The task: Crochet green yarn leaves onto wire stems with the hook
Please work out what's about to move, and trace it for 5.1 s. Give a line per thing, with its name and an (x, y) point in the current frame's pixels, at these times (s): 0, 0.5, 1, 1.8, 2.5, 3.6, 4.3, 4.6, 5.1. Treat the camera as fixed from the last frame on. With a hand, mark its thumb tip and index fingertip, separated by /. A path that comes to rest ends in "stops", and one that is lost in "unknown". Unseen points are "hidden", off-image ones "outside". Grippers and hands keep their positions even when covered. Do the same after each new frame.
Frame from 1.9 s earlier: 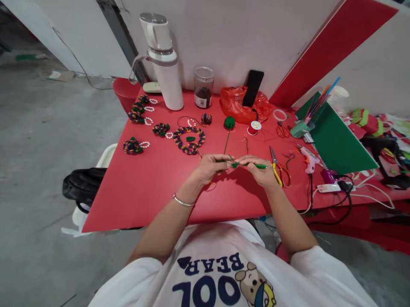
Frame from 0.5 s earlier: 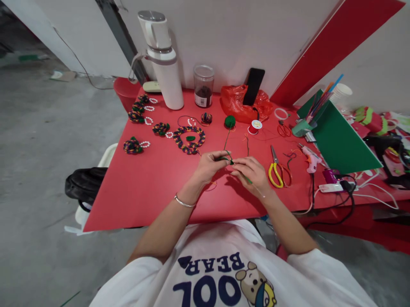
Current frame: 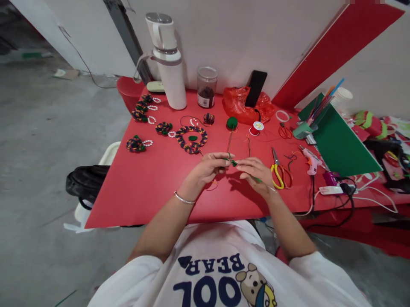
green-handled crochet hook: (255, 178) (256, 170) (252, 176) (247, 178) (253, 179) (263, 178) (258, 179) (249, 177) (246, 175)
left hand: (232, 165)/(233, 157) (235, 168)/(236, 159) (239, 164)/(236, 158) (238, 161)/(234, 150) (236, 164)/(235, 155) (233, 171)/(237, 164) (236, 165)/(238, 155) (236, 160)/(233, 149) (234, 157)/(230, 144)
right hand: (238, 177)/(233, 171) (249, 167)/(240, 169) (239, 173)/(234, 170) (235, 169)/(232, 164) (237, 176)/(235, 169) (247, 178)/(243, 178) (244, 175)/(240, 172) (240, 169)/(235, 167) (237, 168)/(232, 163)

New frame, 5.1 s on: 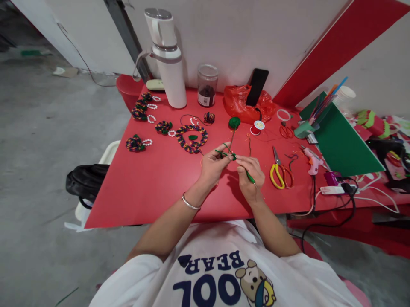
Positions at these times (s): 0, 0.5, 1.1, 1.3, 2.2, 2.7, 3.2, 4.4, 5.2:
green-handled crochet hook: (248, 175) (238, 175) (257, 179) (259, 179) (256, 172) (252, 178) (261, 178) (255, 167) (259, 163)
left hand: (236, 157)/(232, 144) (233, 157)/(232, 146) (232, 163)/(234, 155) (232, 164)/(234, 157) (237, 164)/(237, 154) (233, 163)/(235, 154) (230, 166)/(234, 160) (236, 164)/(236, 154) (236, 164)/(235, 155)
right hand: (239, 168)/(234, 163) (229, 166)/(228, 157) (238, 177)/(237, 168) (242, 179)/(239, 171) (246, 167)/(239, 165) (235, 174)/(233, 166) (244, 180)/(240, 172) (246, 165)/(239, 162) (251, 160)/(243, 163)

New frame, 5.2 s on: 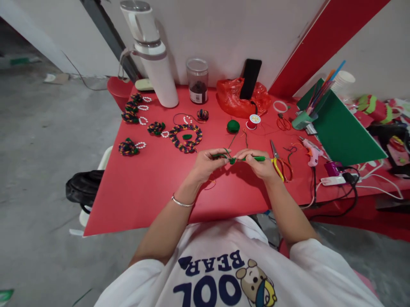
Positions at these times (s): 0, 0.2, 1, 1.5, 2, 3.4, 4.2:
green-handled crochet hook: (254, 159) (255, 157) (254, 155) (249, 155) (243, 150) (249, 155) (254, 154)
left hand: (231, 161)/(230, 152) (232, 161)/(231, 151) (232, 158)/(229, 151) (232, 156)/(229, 155) (230, 152)/(226, 151) (233, 158)/(229, 149) (232, 162)/(230, 152)
right hand: (246, 156)/(239, 160) (245, 155)/(239, 158) (244, 154)/(237, 157) (239, 156)/(234, 155) (231, 156)/(231, 153) (241, 151)/(234, 152) (245, 152)/(239, 154)

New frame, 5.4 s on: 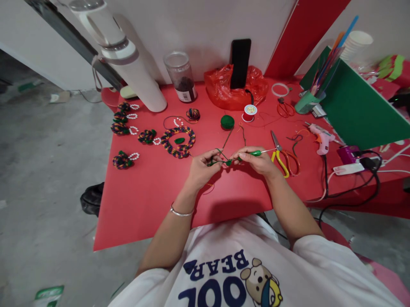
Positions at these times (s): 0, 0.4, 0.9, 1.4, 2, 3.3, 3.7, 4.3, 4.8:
green-handled crochet hook: (250, 154) (251, 156) (240, 167) (234, 178) (233, 182) (250, 170) (241, 170) (233, 180) (242, 178)
small green crochet leaf: (229, 163) (228, 162) (222, 156) (218, 160) (215, 162) (220, 166) (217, 163) (220, 157) (217, 165)
left hand: (224, 164)/(223, 152) (224, 162)/(222, 151) (222, 157)/(218, 145) (219, 155)/(215, 148) (216, 155)/(215, 150) (217, 165)/(217, 156) (218, 163)/(219, 153) (222, 159)/(218, 147) (216, 165)/(218, 152)
right hand: (238, 155)/(234, 157) (237, 155)/(232, 157) (227, 165)/(222, 161) (224, 172)/(215, 167) (222, 174)/(211, 169) (235, 172)/(228, 173) (228, 166)/(221, 165) (220, 170)/(214, 162) (225, 179)/(218, 170)

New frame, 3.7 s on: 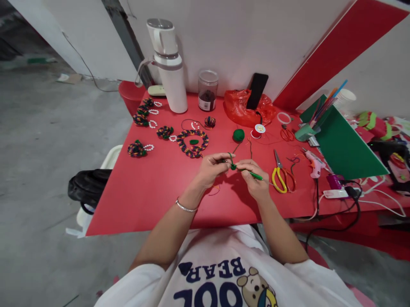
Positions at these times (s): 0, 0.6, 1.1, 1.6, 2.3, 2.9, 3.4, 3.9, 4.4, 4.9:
green-handled crochet hook: (253, 175) (245, 182) (256, 180) (263, 181) (241, 181) (262, 181) (260, 174) (243, 182) (259, 166) (258, 164)
small green crochet leaf: (233, 166) (235, 162) (233, 167) (232, 170) (232, 160) (232, 168) (234, 176) (234, 162) (238, 171) (238, 169)
left hand: (234, 165)/(235, 158) (238, 163)/(233, 153) (234, 167)/(234, 157) (232, 170)/(233, 162) (234, 162)/(231, 150) (231, 171)/(235, 163) (234, 177)/(239, 168) (238, 167)/(237, 156) (237, 173)/(237, 165) (236, 171)/(235, 164)
right hand: (242, 170)/(236, 168) (234, 172)/(231, 164) (240, 180)/(235, 171) (246, 183)/(240, 176) (231, 172)/(228, 164) (245, 182)/(239, 174) (253, 176)/(244, 175) (235, 173)/(232, 166) (251, 167)/(244, 168) (253, 163)/(245, 166)

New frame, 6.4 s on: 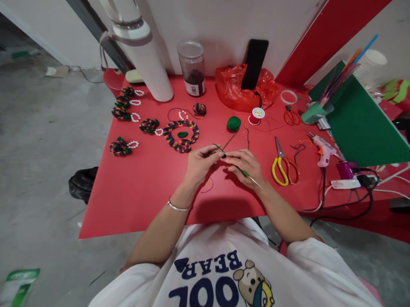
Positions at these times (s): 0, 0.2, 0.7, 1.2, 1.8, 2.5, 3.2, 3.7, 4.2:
green-handled crochet hook: (243, 171) (242, 171) (244, 170) (254, 160) (245, 166) (248, 162) (245, 161) stops
left hand: (224, 153)/(220, 148) (224, 153)/(219, 148) (222, 159)/(221, 153) (222, 163)/(221, 158) (220, 154)/(222, 154) (228, 163)/(225, 150) (226, 158)/(222, 146) stops
right hand: (228, 169)/(223, 163) (228, 168)/(223, 162) (227, 171)/(222, 165) (244, 159)/(237, 162) (233, 166)/(225, 164) (241, 160)/(231, 159) (237, 158)/(227, 156) stops

